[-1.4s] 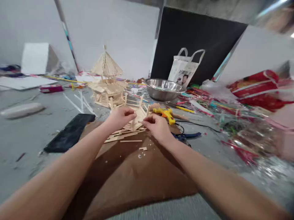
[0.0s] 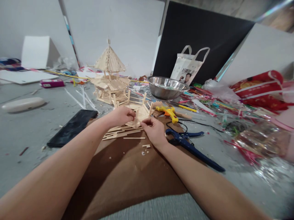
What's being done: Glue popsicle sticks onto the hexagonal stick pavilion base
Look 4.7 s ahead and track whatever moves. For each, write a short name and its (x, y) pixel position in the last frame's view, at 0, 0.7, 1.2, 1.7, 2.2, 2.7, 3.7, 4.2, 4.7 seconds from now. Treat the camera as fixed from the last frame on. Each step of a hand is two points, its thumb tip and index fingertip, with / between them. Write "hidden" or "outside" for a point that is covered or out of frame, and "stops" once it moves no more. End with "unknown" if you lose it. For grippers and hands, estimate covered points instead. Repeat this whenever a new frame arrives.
yellow hot glue gun: (169, 112) (169, 112) (169, 112) (169, 112) (169, 112) (169, 112) (179, 99) (169, 108) (183, 116)
left hand: (132, 119)/(135, 122) (133, 119)/(136, 122) (133, 119)/(135, 121) (132, 119)/(135, 122) (133, 119)/(135, 122) (133, 119)/(136, 122) (139, 112)/(135, 120) (139, 110)/(134, 119) (148, 107)/(141, 113)
right hand: (142, 123)/(142, 123) (142, 123)/(142, 123) (142, 123)/(141, 124) (141, 124)/(140, 124) (142, 123)/(141, 123) (156, 121)/(158, 126) (176, 108)/(176, 107) (166, 120)/(164, 114) (177, 118)/(174, 117)

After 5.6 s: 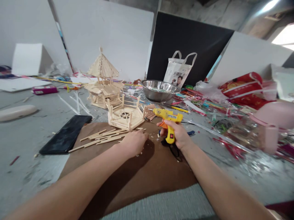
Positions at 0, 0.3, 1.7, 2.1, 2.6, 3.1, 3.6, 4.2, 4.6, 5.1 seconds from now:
yellow hot glue gun: (170, 119) (169, 119) (170, 121) (170, 121) (170, 120) (170, 121) (171, 121) (170, 121) (173, 120) (170, 109)
short wooden stick piece: (145, 127) (145, 124) (137, 104) stops
left hand: (143, 142)/(145, 141) (144, 133)/(145, 133) (137, 110)/(137, 111) (137, 110)/(137, 111) (137, 110)/(137, 111) (137, 110)/(137, 111) (138, 110)/(137, 111) stops
right hand: (164, 121)/(162, 121) (164, 121)/(160, 123) (168, 122)/(163, 125) (167, 122)/(164, 127) (168, 121)/(165, 127) (168, 122)/(166, 126) (169, 122)/(166, 128) (168, 122)/(166, 126) (174, 122)/(166, 127) (169, 103)/(167, 109)

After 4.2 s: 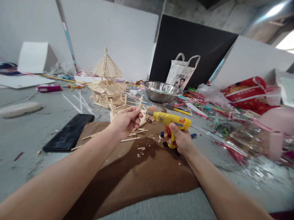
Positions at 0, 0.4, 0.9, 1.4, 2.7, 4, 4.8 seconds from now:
yellow hot glue gun: (173, 123) (176, 123) (172, 111) (160, 115) (162, 116) stops
short wooden stick piece: (140, 104) (140, 104) (139, 103) (138, 103) hidden (135, 124) (135, 124)
left hand: (141, 110)/(139, 111) (142, 109)/(139, 111) (142, 108)/(138, 112) (140, 107)/(137, 112) (147, 128)/(142, 134) (134, 115)/(131, 120) (134, 115)/(132, 120)
right hand: (171, 123)/(168, 128) (177, 124)/(168, 129) (171, 104)/(169, 110) (159, 111)/(161, 113) (148, 131)/(143, 126) (136, 126)/(139, 126) (138, 126)/(138, 125)

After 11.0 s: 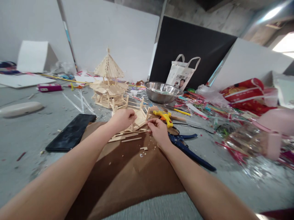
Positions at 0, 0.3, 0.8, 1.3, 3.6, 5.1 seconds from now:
short wooden stick piece: (144, 148) (144, 148) (144, 148) (144, 148) hidden (159, 142)
left hand: (136, 116)/(133, 120) (134, 116)/(132, 120) (134, 116)/(130, 119) (134, 115)/(130, 119) (161, 140)/(161, 138) (157, 143)/(156, 146)
right hand: (148, 122)/(148, 122) (148, 124)/(147, 125) (150, 122)/(148, 120) (147, 113)/(146, 113) (151, 142)/(148, 140) (167, 116)/(167, 119)

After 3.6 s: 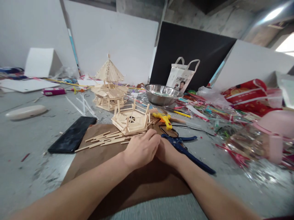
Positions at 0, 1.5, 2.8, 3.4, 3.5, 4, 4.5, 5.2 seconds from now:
yellow hot glue gun: (164, 119) (166, 115) (176, 122) stops
short wooden stick piece: hidden (158, 144) (150, 132) stops
left hand: (159, 142)/(159, 140) (155, 145)/(154, 148) (150, 135)/(149, 137) stops
right hand: (149, 144)/(146, 142) (166, 118)/(166, 121) (174, 125)/(176, 130) (173, 126)/(175, 133) (173, 126)/(175, 133) (173, 126)/(175, 131) stops

